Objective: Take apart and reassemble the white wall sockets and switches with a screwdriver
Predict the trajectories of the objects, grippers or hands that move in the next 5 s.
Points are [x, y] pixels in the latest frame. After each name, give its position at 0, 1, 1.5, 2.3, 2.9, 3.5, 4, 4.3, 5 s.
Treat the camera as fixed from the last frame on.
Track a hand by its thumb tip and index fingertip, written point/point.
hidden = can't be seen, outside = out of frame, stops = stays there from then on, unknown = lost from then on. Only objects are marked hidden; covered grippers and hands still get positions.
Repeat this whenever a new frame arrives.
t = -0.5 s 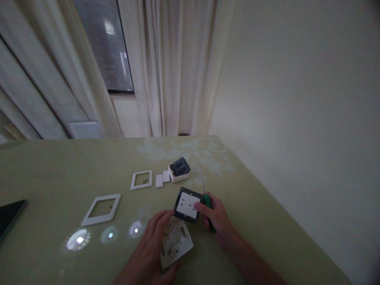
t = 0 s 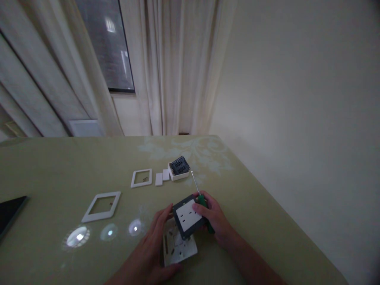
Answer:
green-handled screwdriver: [201, 198] [200, 201] [196, 204] [196, 206] [198, 208] [200, 218] stops
dark socket module with white face: [189, 215] [189, 227] [189, 239] [186, 241] [184, 241] stops
right hand: [192, 204]/[193, 199] [189, 207]/[192, 201] [184, 219]/[190, 206] [185, 217]/[188, 206] [189, 230]/[192, 210] [200, 263]/[193, 223] [196, 244]/[193, 223] [197, 242]/[193, 223] [197, 237]/[194, 222]

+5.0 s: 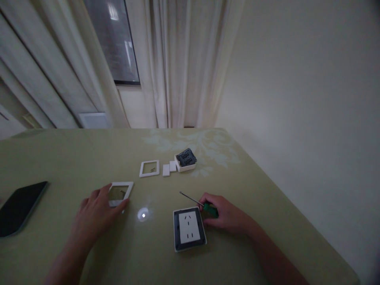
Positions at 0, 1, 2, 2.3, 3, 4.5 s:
left hand: [123, 197]/[111, 186] [126, 189]/[126, 190] [178, 223]/[180, 226] [179, 224]/[181, 229] [178, 226]/[181, 231] [174, 220]/[176, 222]
right hand: [203, 225]/[200, 212] [203, 224]/[200, 211] [202, 223]/[200, 211] [203, 223]/[200, 211] [202, 222]/[200, 211] [199, 243]/[192, 209]

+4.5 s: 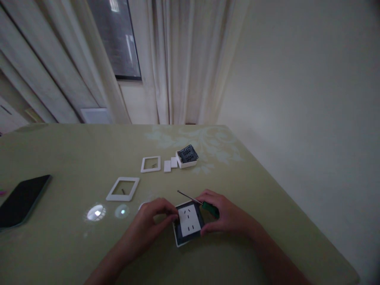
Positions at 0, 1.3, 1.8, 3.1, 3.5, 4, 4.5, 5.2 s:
green-handled screwdriver: [203, 205] [205, 200] [203, 197] [204, 196] [205, 196] [206, 196] [202, 202] [201, 204]
small metal screw: [178, 219] [178, 212] [179, 211] [178, 209] [178, 209] [178, 209] [178, 209] hidden
left hand: [175, 214]/[177, 217] [179, 207]/[176, 212] [179, 208]/[177, 212] [177, 205]/[178, 206] [176, 205]/[178, 206] [176, 205]/[178, 207] [177, 206]/[178, 207] [177, 217]/[182, 219]
right hand: [200, 238]/[193, 205] [200, 229]/[195, 196] [194, 210]/[194, 195] [194, 206]/[195, 197] [195, 207]/[196, 198] [197, 228]/[197, 198] [200, 242]/[191, 201] [201, 244]/[191, 201]

